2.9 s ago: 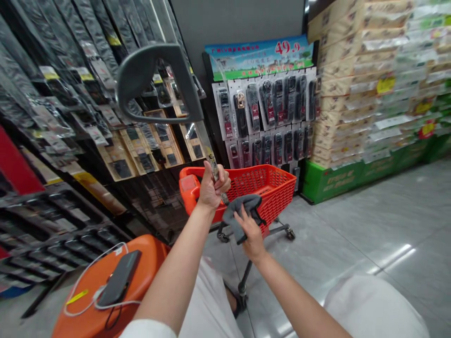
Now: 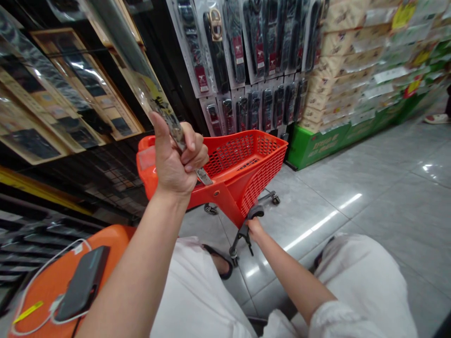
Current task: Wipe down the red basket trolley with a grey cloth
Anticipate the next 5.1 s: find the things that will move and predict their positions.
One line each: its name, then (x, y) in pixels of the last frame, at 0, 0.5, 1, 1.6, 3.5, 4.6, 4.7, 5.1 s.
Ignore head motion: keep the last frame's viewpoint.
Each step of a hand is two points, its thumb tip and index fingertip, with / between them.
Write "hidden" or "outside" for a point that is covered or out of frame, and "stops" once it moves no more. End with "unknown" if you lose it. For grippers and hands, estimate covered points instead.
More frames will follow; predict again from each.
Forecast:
red basket trolley: (233, 174) (228, 177) (229, 176) (227, 175) (218, 193) (204, 207) stops
grey cloth with yellow lining: (252, 220) (247, 225) (238, 215) (225, 212) (63, 68) hidden hidden outside
left hand: (157, 108)/(184, 148) (155, 111)/(183, 148) (153, 107)/(183, 149) (145, 108)/(186, 154) (165, 141)/(192, 146) (143, 143)/(205, 154) (143, 144)/(206, 154) (139, 141)/(201, 152)
right hand: (245, 219)/(245, 216) (238, 227)/(241, 225) (227, 227)/(227, 217) (226, 223)/(210, 206) (122, 101)/(32, 22) unknown

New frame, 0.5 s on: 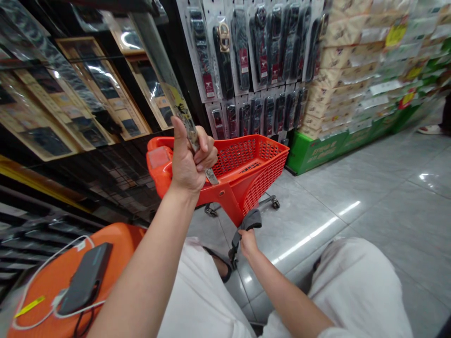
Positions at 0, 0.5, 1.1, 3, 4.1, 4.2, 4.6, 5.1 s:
red basket trolley: (236, 176) (237, 175) (237, 173) (225, 191) (213, 202) (215, 203) (215, 200) (221, 195)
grey cloth with yellow lining: (247, 226) (239, 216) (228, 212) (112, 79) hidden hidden (43, 18) (162, 150)
left hand: (174, 114)/(197, 148) (174, 111)/(197, 149) (171, 112)/(201, 153) (179, 141)/(203, 147) (162, 142)/(215, 154) (162, 143)/(215, 154) (157, 140)/(211, 153) (163, 143)/(190, 148)
right hand: (239, 228)/(242, 226) (229, 227)/(229, 218) (228, 223)/(213, 205) (154, 106)/(97, 44) unknown

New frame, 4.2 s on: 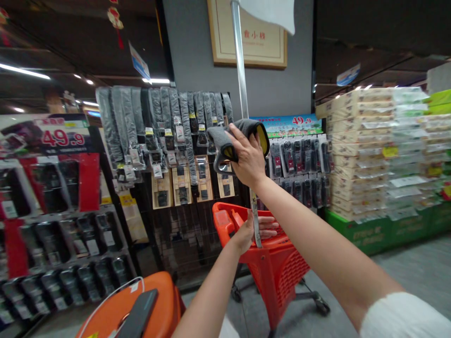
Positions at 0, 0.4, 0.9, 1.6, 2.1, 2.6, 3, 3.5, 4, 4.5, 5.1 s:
red basket trolley: (273, 252) (273, 250) (274, 250) (271, 237) (278, 241) (285, 242) (286, 248) (295, 248) (301, 245) (303, 243) (318, 242)
grey cloth with yellow lining: (238, 141) (245, 178) (252, 213) (277, 250) (294, 258) (323, 267) (330, 258) (335, 250) (353, 250) (345, 251) (334, 247)
left hand: (250, 209)/(273, 219) (245, 207)/(271, 217) (242, 208)/(256, 212) (236, 216)/(238, 221) (255, 230)/(256, 235) (259, 219)/(258, 225) (265, 220)/(263, 225) (261, 217)/(260, 223) (265, 222)/(260, 230) (279, 228)/(271, 239) (300, 229)/(292, 242)
right hand: (233, 158)/(223, 134) (245, 188)/(228, 187) (258, 216)/(243, 214) (282, 264)/(275, 241) (289, 269)/(293, 250) (314, 268)/(316, 255) (325, 266)/(324, 251) (340, 248)/(333, 243) (358, 256)/(350, 246) (331, 261)/(319, 237) (329, 257)/(319, 233)

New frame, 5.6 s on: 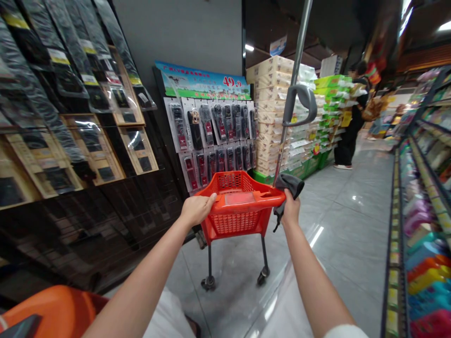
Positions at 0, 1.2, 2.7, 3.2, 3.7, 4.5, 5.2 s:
red basket trolley: (236, 207) (234, 202) hidden hidden hidden (235, 208) (243, 199)
grey cloth with yellow lining: (288, 191) (279, 200) hidden hidden (280, 196) (273, 198) (248, 208)
left hand: (215, 195)/(211, 207) (205, 191)/(206, 204) unknown
right hand: (286, 193)/(286, 186) (280, 199)/(274, 194) unknown

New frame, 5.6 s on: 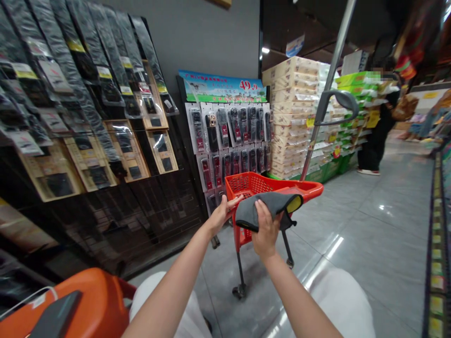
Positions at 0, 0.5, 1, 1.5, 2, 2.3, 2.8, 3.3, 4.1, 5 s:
red basket trolley: (261, 202) (262, 199) (276, 217) (284, 212) (273, 220) (261, 225) (249, 241) (251, 236) (242, 238) (240, 235)
grey cloth with yellow lining: (268, 209) (269, 207) (333, 210) (358, 217) (321, 218) (309, 206) (290, 205) (265, 181) (236, 194) (254, 193)
left hand: (226, 195)/(245, 199) (224, 198)/(237, 203) (246, 217)/(253, 206) (259, 222)/(268, 211) (261, 240)/(268, 228) (232, 222)/(237, 215) (230, 200)/(226, 198) (221, 207)/(219, 209) (211, 214)/(210, 216) (210, 214)/(209, 216)
right hand: (260, 219)/(262, 200) (246, 211)/(252, 211) (330, 224)/(324, 218) (322, 220)/(319, 207) (292, 225)/(291, 223) (292, 218)/(288, 216) (285, 219)/(278, 216) (264, 177)/(265, 170) (238, 197)/(230, 187) (253, 193)/(247, 186)

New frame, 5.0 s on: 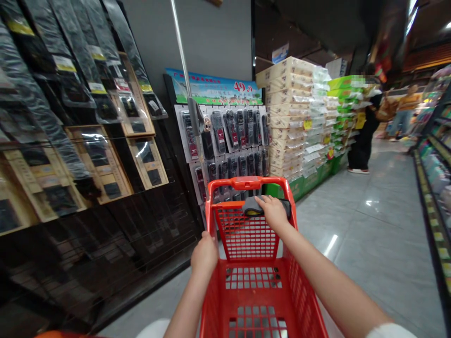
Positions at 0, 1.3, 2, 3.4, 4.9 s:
red basket trolley: (252, 263) (246, 247) (245, 244) (246, 246) (245, 250)
grey cloth with yellow lining: (262, 207) (222, 183) (219, 183) (245, 181) (255, 183)
left hand: (212, 237)/(211, 240) (212, 210)/(209, 212) (212, 211)/(209, 213) (211, 217)/(209, 214) (204, 219)/(201, 217)
right hand: (262, 207)/(253, 198) (222, 189)/(214, 186) (213, 188)/(207, 183) (226, 187)/(227, 179) (253, 184)/(248, 173)

